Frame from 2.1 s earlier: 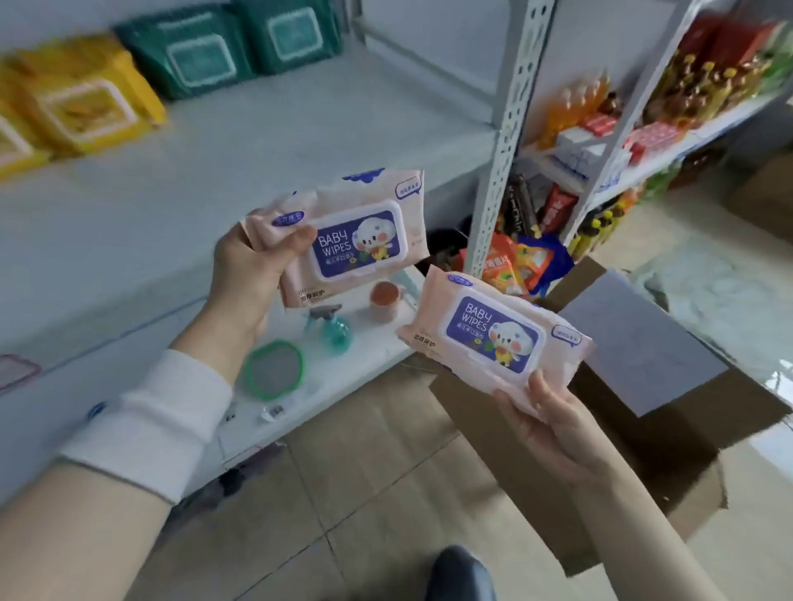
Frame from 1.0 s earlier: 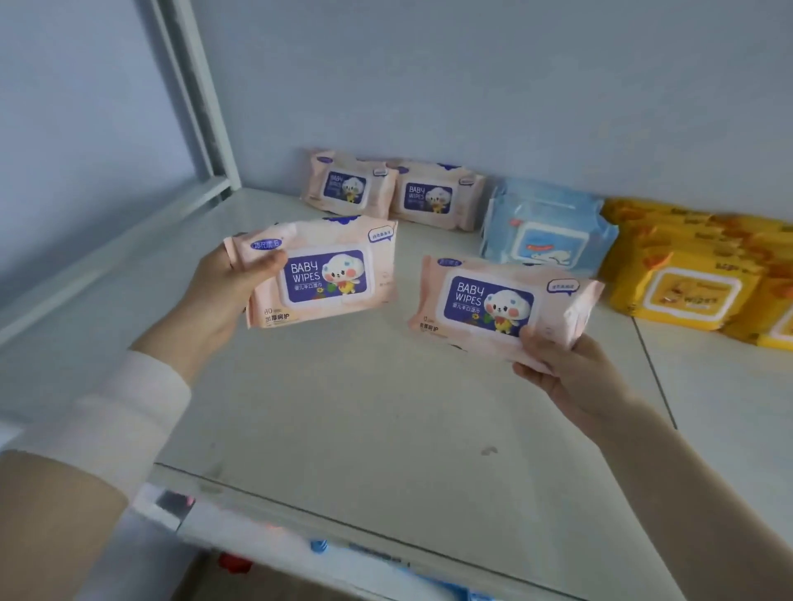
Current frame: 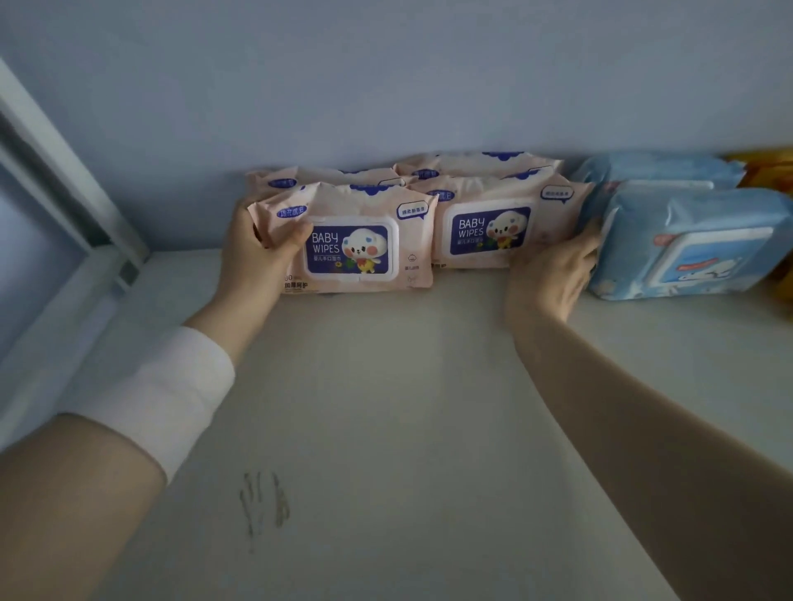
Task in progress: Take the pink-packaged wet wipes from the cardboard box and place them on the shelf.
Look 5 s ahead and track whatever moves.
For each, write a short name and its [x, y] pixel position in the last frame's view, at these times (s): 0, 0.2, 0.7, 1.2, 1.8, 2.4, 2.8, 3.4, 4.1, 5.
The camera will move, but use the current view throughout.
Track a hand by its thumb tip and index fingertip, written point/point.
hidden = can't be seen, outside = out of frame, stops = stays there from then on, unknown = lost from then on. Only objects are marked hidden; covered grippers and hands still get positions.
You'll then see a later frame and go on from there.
pink baby wipes pack: [349, 239] [349, 238] [336, 218] stops
pink baby wipes pack: [502, 223] [499, 223] [485, 205] stops
left hand: [306, 222]/[283, 196] [306, 228]/[241, 191] outside unknown
right hand: [545, 248]/[604, 219] [497, 268]/[567, 227] outside unknown

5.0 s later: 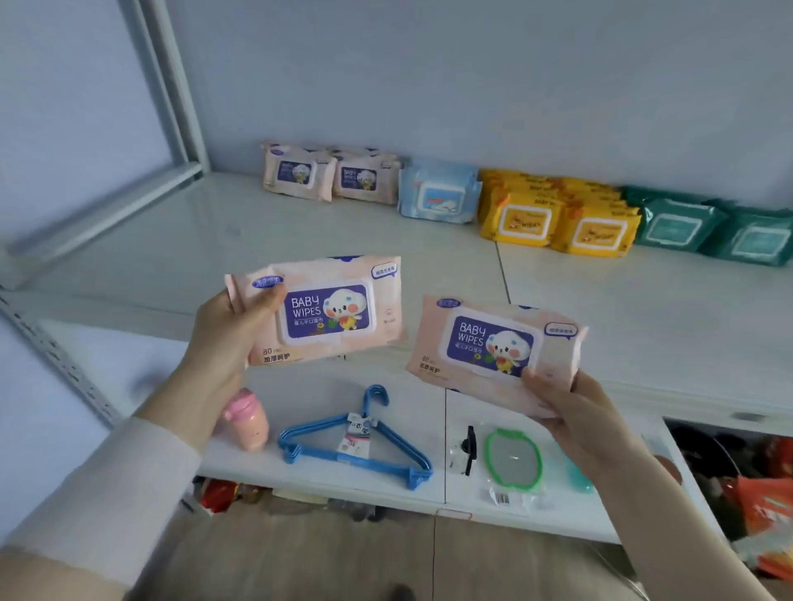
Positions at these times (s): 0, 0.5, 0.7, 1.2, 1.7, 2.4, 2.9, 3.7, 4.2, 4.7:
pink baby wipes pack: [322, 310] [298, 231] [292, 199] [298, 189] [292, 175] stops
pink baby wipes pack: [498, 352] [404, 224] [383, 203] [367, 187] [363, 180] stops
left hand: [281, 285]/[282, 288] [271, 208]/[271, 208] [268, 180]/[271, 179] [275, 167]/[277, 163] [287, 165]/[276, 133] [767, 358]/[785, 342] outside outside outside outside
right hand: [523, 375]/[516, 357] [416, 228]/[419, 220] [394, 211]/[391, 201] [379, 197]/[386, 198] [362, 204]/[389, 184] outside outside outside outside outside

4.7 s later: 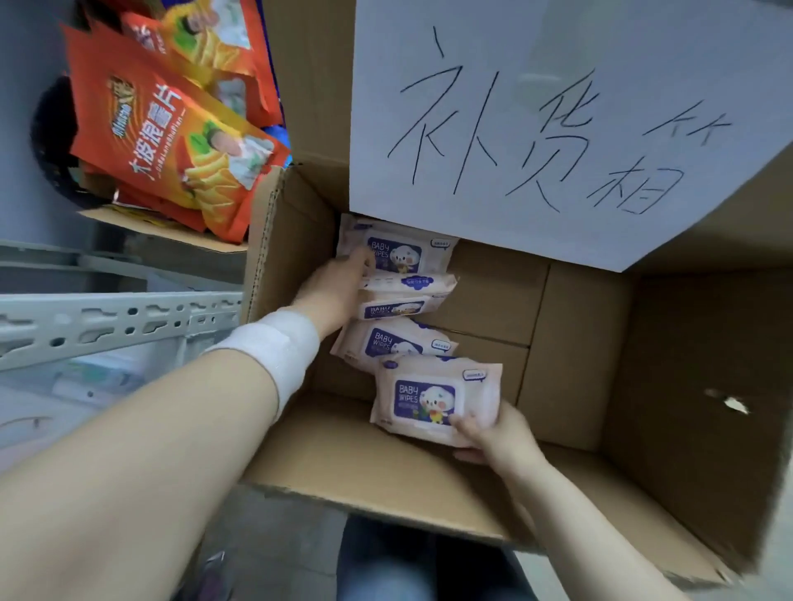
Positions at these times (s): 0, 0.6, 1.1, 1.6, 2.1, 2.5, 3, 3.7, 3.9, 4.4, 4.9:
pink baby wipes pack: [399, 297] [391, 301] outside hidden hidden hidden hidden hidden hidden hidden hidden
pink baby wipes pack: [435, 399] [474, 394] outside hidden hidden hidden hidden hidden hidden hidden hidden
right hand: [448, 415]/[458, 400] [491, 405]/[495, 398] outside unknown

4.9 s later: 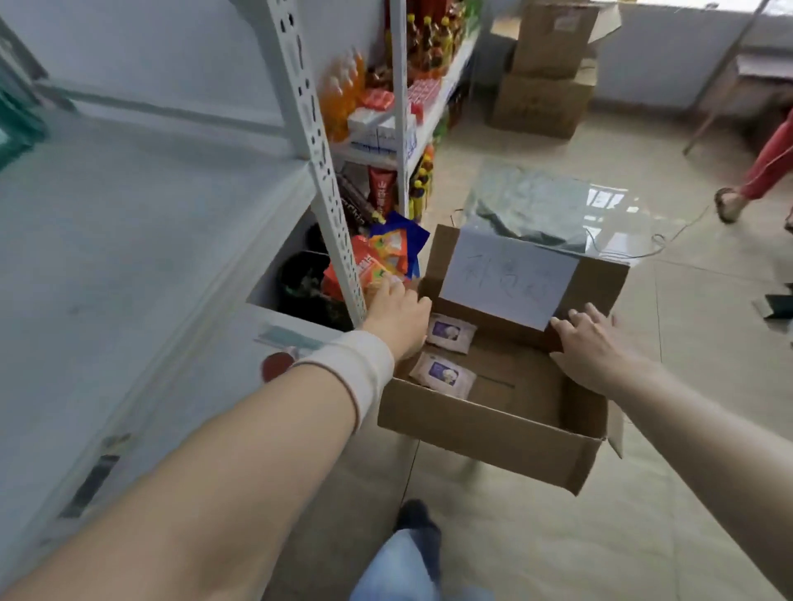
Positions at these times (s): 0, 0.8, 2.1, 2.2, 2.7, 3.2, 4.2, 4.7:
pink baby wipes pack: [449, 332] [449, 332] [444, 326] [442, 321] [331, 363] hidden hidden hidden
pink baby wipes pack: [444, 375] [444, 375] [511, 365] [513, 363] [468, 382] outside hidden hidden
left hand: [421, 324]/[417, 300] [445, 337]/[431, 326] [437, 318]/[429, 320] [432, 314]/[425, 315] [288, 372]/[282, 372] unknown
right hand: [547, 346]/[552, 314] [469, 381]/[477, 392] [513, 373]/[518, 373] [518, 371]/[520, 369] [491, 391]/[480, 378] outside unknown

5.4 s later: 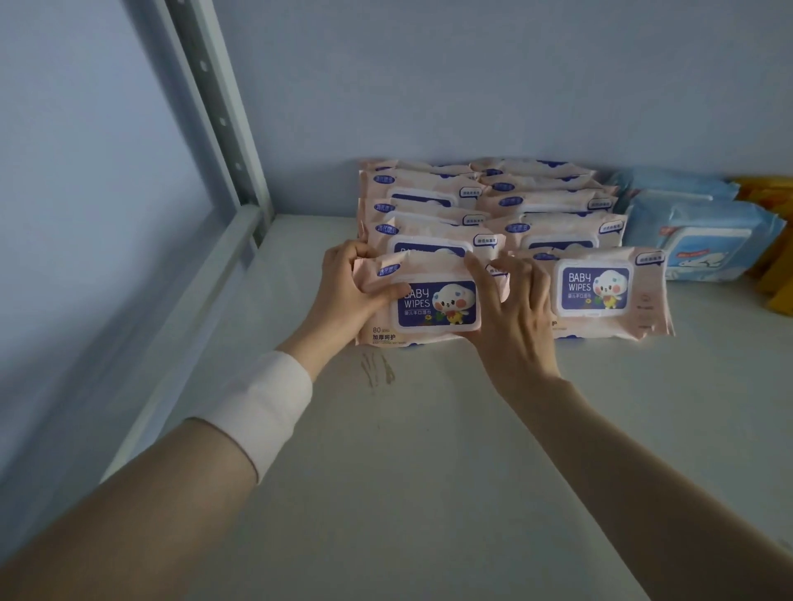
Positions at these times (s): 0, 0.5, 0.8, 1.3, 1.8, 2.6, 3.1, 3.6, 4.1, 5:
pink baby wipes pack: [424, 214] [424, 214] [424, 214] [424, 214] [430, 197] [416, 190] stops
pink baby wipes pack: [431, 238] [431, 238] [431, 238] [431, 238] [431, 238] [428, 214] [426, 216] [422, 211] [421, 212] [428, 211]
pink baby wipes pack: [430, 299] [427, 294] [425, 279] [426, 281] [418, 270] [418, 266] [422, 269] [422, 262] stops
left hand: [410, 281]/[379, 255] [407, 295]/[385, 250] [413, 282]/[388, 229] [410, 171]/[403, 190] [430, 189]/[416, 186] [397, 287]/[400, 207] [388, 275]/[381, 240] [386, 272]/[376, 235] [390, 271]/[380, 248] [405, 275]/[415, 208]
right hand: [460, 332]/[480, 260] [457, 327]/[474, 249] [454, 309]/[478, 242] [461, 313]/[470, 245] [467, 291]/[469, 231] [448, 292]/[481, 219] [457, 294]/[504, 240] [457, 294]/[503, 235] [460, 289]/[472, 208] [467, 275]/[497, 192]

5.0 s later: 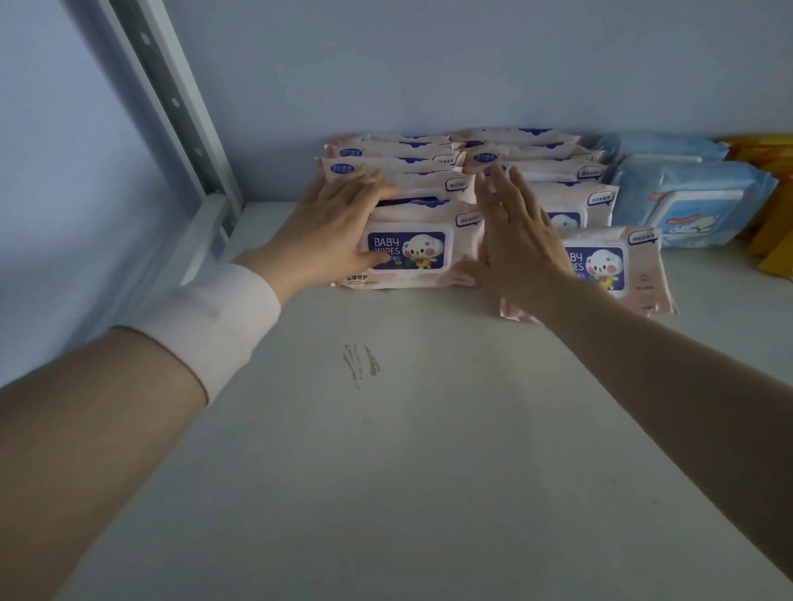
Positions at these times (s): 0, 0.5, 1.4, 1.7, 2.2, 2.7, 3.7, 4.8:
pink baby wipes pack: [406, 247] [462, 239] stops
pink baby wipes pack: [592, 273] [575, 276] [554, 245] [552, 236] [558, 234] [556, 231] [583, 213] [583, 213]
light blue wipes pack: [691, 206] [691, 206] [691, 206] [691, 206] [691, 206] [691, 206] [686, 208] [633, 207]
left hand: [385, 260]/[391, 187] [568, 256]/[546, 209] [523, 277]/[531, 169] [511, 265]/[521, 161] [522, 241]/[518, 158] [514, 241]/[513, 165] [686, 226]/[676, 183] [631, 218]/[616, 166]
right hand: [451, 256]/[478, 165] [632, 271]/[632, 195] [581, 279]/[617, 189] [561, 266]/[603, 192] [578, 262]/[621, 219] [564, 254]/[598, 247] outside [697, 227]/[742, 171]

